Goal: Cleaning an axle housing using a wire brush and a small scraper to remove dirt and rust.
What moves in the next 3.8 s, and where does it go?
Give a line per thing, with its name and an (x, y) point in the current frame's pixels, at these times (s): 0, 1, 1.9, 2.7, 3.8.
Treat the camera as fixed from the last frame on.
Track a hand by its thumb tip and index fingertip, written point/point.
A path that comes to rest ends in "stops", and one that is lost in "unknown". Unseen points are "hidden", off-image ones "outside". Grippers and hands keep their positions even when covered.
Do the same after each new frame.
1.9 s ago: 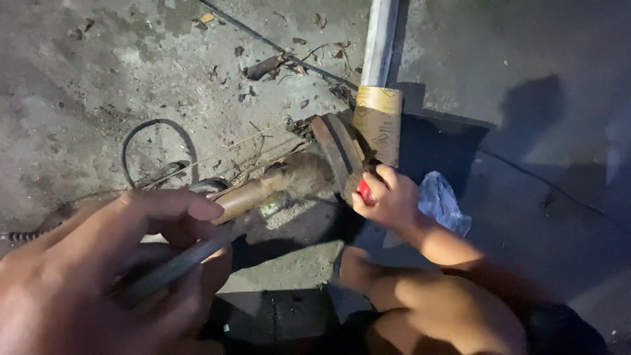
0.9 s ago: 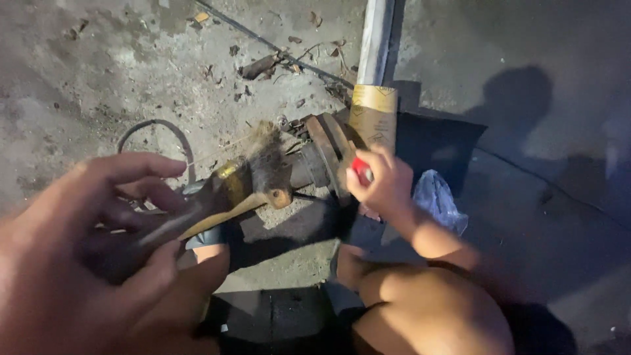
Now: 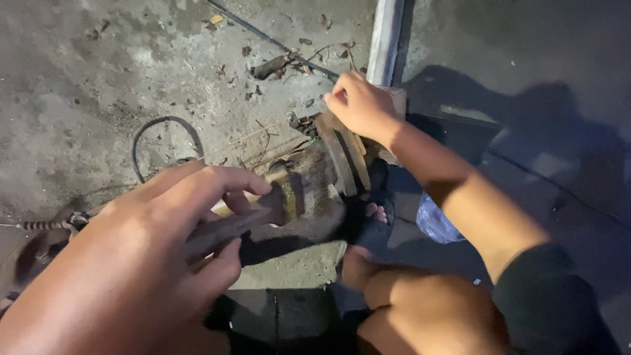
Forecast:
worn wooden-handled paintbrush: (261, 209) (254, 212) (225, 200) (209, 192) (240, 197)
red wire cup brush: (337, 101) (353, 164) (358, 194) (335, 125) (325, 104)
left hand: (226, 251)/(259, 187) (213, 246)/(247, 194) (191, 244)/(201, 194) (172, 230)/(181, 181) (204, 236)/(218, 189)
right hand: (326, 95)/(338, 101) (335, 178)/(359, 151) (344, 203)/(366, 181) (318, 132)/(340, 126) (307, 107)/(328, 105)

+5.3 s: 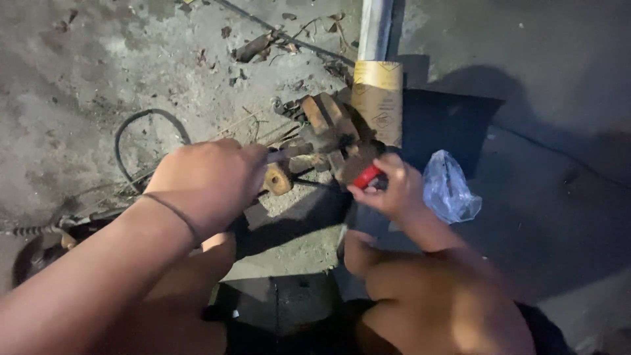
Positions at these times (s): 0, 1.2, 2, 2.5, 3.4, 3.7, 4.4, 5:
worn wooden-handled paintbrush: (291, 150) (302, 99) (305, 114) (312, 109) (242, 213) (243, 210) (228, 214) (228, 200)
red wire cup brush: (366, 173) (378, 156) (373, 162) (372, 162) (340, 99) (345, 104) (361, 145) (354, 130)
left hand: (267, 167)/(249, 175) (289, 98)/(261, 128) (286, 123)/(274, 133) (291, 118)/(275, 125) (227, 335)/(240, 239) (229, 310)/(221, 278) (208, 329)/(196, 278) (215, 319)/(214, 273)
right hand: (354, 186)/(377, 156) (373, 175)/(389, 136) (365, 177)/(377, 140) (364, 177)/(375, 140) (323, 106)/(350, 101) (329, 113)/(342, 100) (350, 150)/(363, 127) (341, 134)/(356, 118)

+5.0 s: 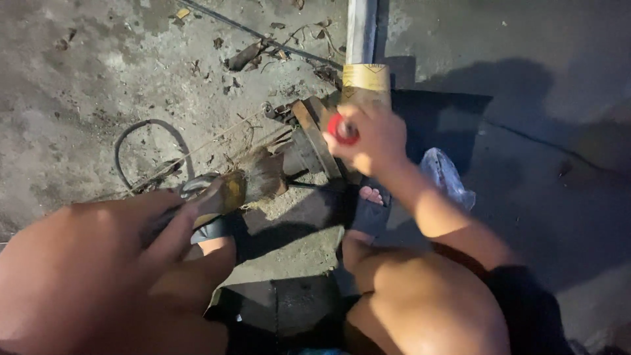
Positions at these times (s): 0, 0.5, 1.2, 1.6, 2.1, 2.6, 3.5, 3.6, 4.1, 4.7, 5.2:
worn wooden-handled paintbrush: (217, 198) (225, 206) (228, 206) (233, 215) (236, 206) (232, 215) (244, 207) (251, 206) (243, 201) (224, 207) (221, 208)
red wire cup brush: (341, 129) (348, 142) (344, 137) (350, 141) (315, 91) (355, 160) (354, 159) (361, 169) (309, 84) (362, 177) (308, 87)
left hand: (208, 310)/(205, 267) (203, 318)/(178, 270) (212, 313)/(207, 266) (206, 317)/(191, 268) (230, 305)/(230, 254) (216, 317)/(186, 274) (215, 309)/(181, 283) (219, 318)/(192, 271) (215, 308)/(216, 250) (213, 321)/(208, 260) (215, 306)/(210, 270)
right hand: (328, 133)/(342, 118) (332, 149)/(348, 131) (331, 145)/(345, 121) (338, 149)/(353, 129) (306, 97)/(323, 96) (348, 163)/(358, 144) (341, 167)/(358, 146) (349, 174)/(366, 155) (295, 83)/(319, 86) (352, 184)/(371, 166) (297, 89)/(320, 93)

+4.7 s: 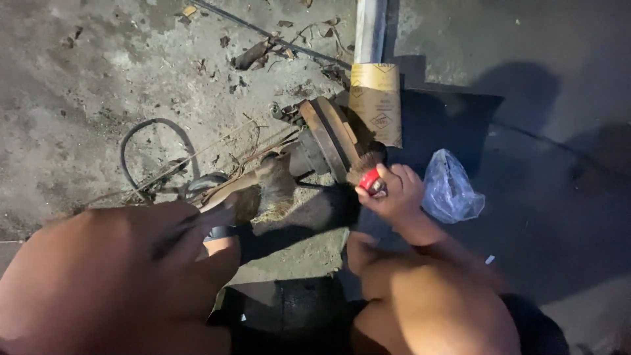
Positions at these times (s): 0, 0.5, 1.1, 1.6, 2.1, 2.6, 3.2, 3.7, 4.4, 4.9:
worn wooden-handled paintbrush: (229, 209) (226, 210) (209, 214) (230, 211) (225, 212) (233, 214) (230, 218) stops
red wire cup brush: (370, 178) (316, 85) (374, 181) (320, 84) (369, 176) (329, 104) (360, 155) (343, 120) (370, 167) (337, 114)
left hand: (216, 326)/(212, 263) (218, 311)/(213, 274) (224, 311)/(214, 260) (222, 312)/(214, 265) (236, 308)/(219, 254) (216, 316)/(199, 282) (205, 326)/(184, 288) (205, 328)/(185, 287) (213, 314)/(215, 272) (215, 328)/(193, 291)
right hand: (359, 185)/(379, 168) (305, 88)/(328, 92) (363, 188)/(384, 170) (311, 87)/(328, 91) (358, 184)/(374, 160) (317, 110)/(333, 112) (346, 166)/(364, 140) (325, 125)/(346, 113) (352, 177)/(374, 150) (325, 124)/(341, 116)

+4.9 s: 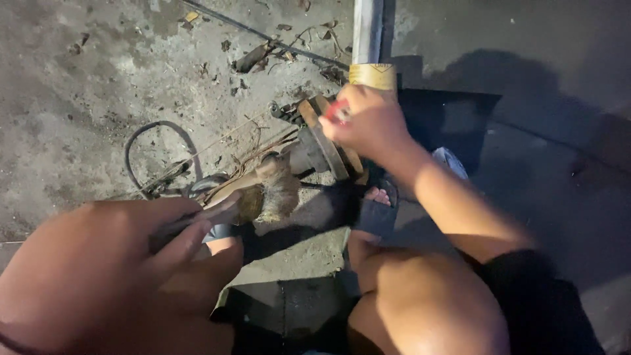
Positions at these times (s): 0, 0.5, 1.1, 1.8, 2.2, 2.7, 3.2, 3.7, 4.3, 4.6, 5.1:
worn wooden-handled paintbrush: (232, 208) (223, 200) (233, 213) (228, 199) (226, 203) (232, 199) (316, 157) (303, 116) (318, 139) (259, 94) (321, 213)
red wire cup brush: (336, 112) (337, 106) (360, 150) (351, 144) (359, 144) (325, 94) (381, 193) (384, 183) (384, 179) (412, 168) outside
left hand: (219, 313)/(198, 278) (219, 304)/(215, 263) (218, 312)/(212, 255) (213, 294)/(195, 270) (213, 306)/(199, 269) (230, 299)/(216, 253) (316, 156)/(284, 170) (284, 116)/(264, 129) (304, 133)/(291, 143) (241, 96)/(227, 112) (307, 225)/(266, 220)
right hand: (324, 122)/(341, 114) (322, 116)/(341, 105) (346, 157)/(364, 137) (338, 153)/(357, 136) (346, 153)/(363, 132) (314, 101)/(331, 98) (372, 197)/(387, 176) (374, 187)/(390, 170) (375, 183)/(389, 167) (407, 172)/(416, 154) outside

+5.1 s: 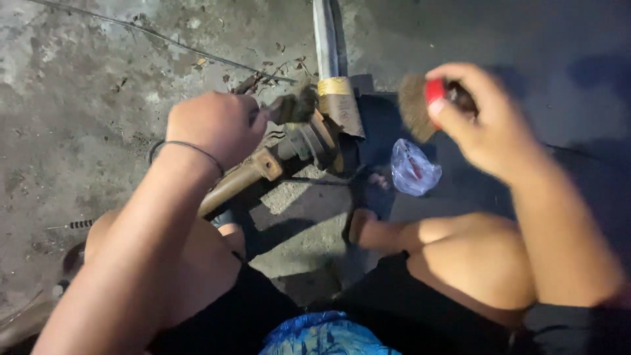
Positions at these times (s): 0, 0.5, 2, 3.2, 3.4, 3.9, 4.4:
worn wooden-handled paintbrush: (274, 111) (304, 147) (282, 113) (281, 103) (278, 117) (287, 115) (277, 108)
red wire cup brush: (432, 100) (350, 221) (312, 188) stops
left hand: (265, 111)/(245, 126) (292, 144)/(279, 148) (269, 119)/(264, 127) (268, 112)/(267, 110) (259, 118)/(259, 125) (264, 120)/(262, 128) (258, 115)/(256, 122)
right hand: (432, 112)/(427, 83) (349, 239)/(351, 216) (307, 197)/(313, 184) (310, 201)/(316, 186) stops

